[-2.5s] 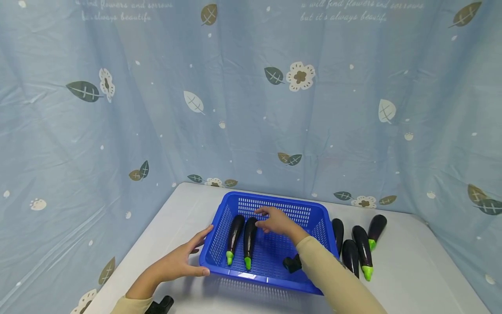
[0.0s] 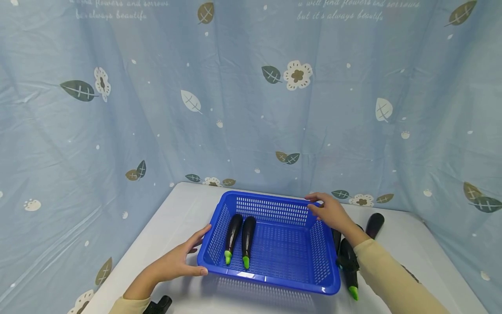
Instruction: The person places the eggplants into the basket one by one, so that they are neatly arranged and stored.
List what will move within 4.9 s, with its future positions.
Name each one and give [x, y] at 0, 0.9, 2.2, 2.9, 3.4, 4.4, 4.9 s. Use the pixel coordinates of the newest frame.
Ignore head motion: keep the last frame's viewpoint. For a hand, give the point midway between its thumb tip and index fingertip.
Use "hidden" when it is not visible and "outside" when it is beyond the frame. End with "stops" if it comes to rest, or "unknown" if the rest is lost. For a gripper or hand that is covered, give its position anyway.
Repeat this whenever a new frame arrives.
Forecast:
right hand: [307, 204] [332, 209] [369, 222] [377, 225] [374, 227] [377, 231] [378, 230]

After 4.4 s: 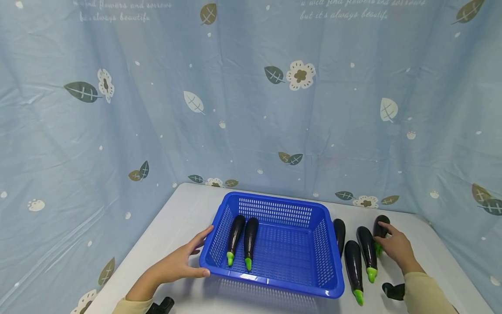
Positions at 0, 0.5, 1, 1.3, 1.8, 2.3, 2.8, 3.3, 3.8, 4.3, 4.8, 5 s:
dark purple eggplant with green stem: [380, 231] [381, 231] [380, 228] [380, 224] [373, 218] [367, 218] [363, 214] [352, 212] [346, 208] [334, 207] [320, 205] [313, 208]
right hand: [382, 233] [383, 232] [384, 227] [383, 224] [375, 219] [369, 218] [364, 214] [354, 212] [348, 209] [336, 208] [322, 207] [314, 209]

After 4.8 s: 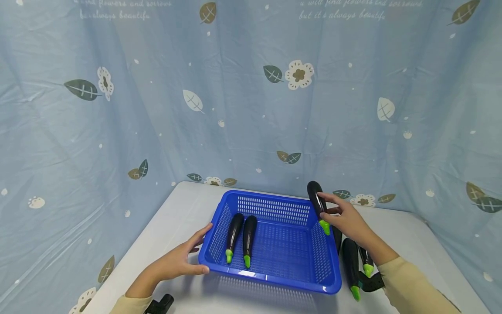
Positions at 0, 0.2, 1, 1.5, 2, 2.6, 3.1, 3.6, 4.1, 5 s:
dark purple eggplant with green stem: [318, 203] [311, 206] [285, 211] [274, 220] [270, 225] [265, 233] [261, 238] stops
right hand: [320, 205] [312, 207] [285, 213] [272, 221] [267, 227] [261, 234] [260, 237] [263, 235] [269, 231] [285, 221]

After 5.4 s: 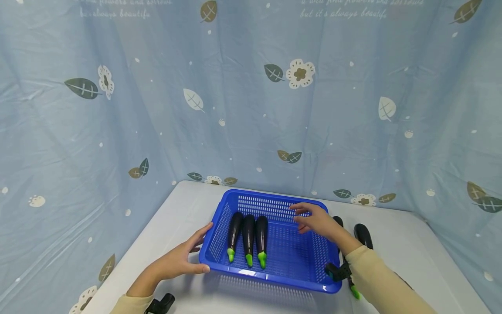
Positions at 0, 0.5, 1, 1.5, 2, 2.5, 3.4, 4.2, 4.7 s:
right hand: [292, 215] [300, 211] [309, 209] [325, 208] [344, 216] [362, 224] [365, 235] stops

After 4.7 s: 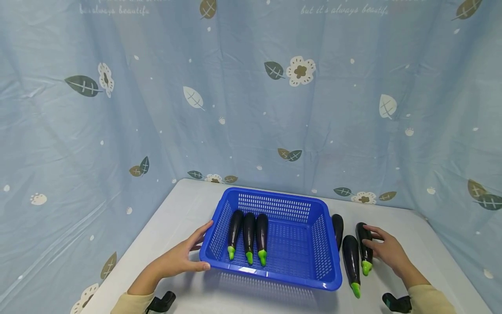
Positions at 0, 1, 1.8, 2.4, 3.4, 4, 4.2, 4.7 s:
dark purple eggplant with green stem: [365, 245] [363, 238] [355, 234] [350, 232] [336, 225] [329, 220] [325, 217] [315, 213]
right hand: [366, 235] [365, 228] [358, 224] [353, 219] [341, 211] [333, 206] [328, 204] [316, 199]

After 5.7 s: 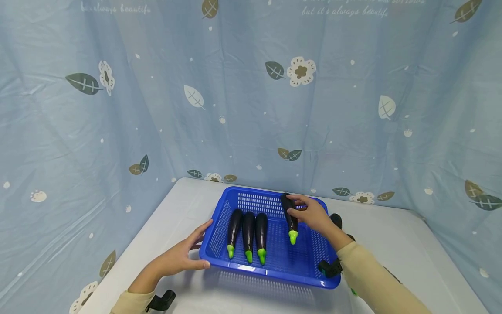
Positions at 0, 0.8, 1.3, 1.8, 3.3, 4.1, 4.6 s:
dark purple eggplant with green stem: [290, 215] [282, 228] [276, 234] stops
right hand: [287, 205] [276, 219] [272, 226] [274, 231] [297, 212] [319, 210] [338, 220]

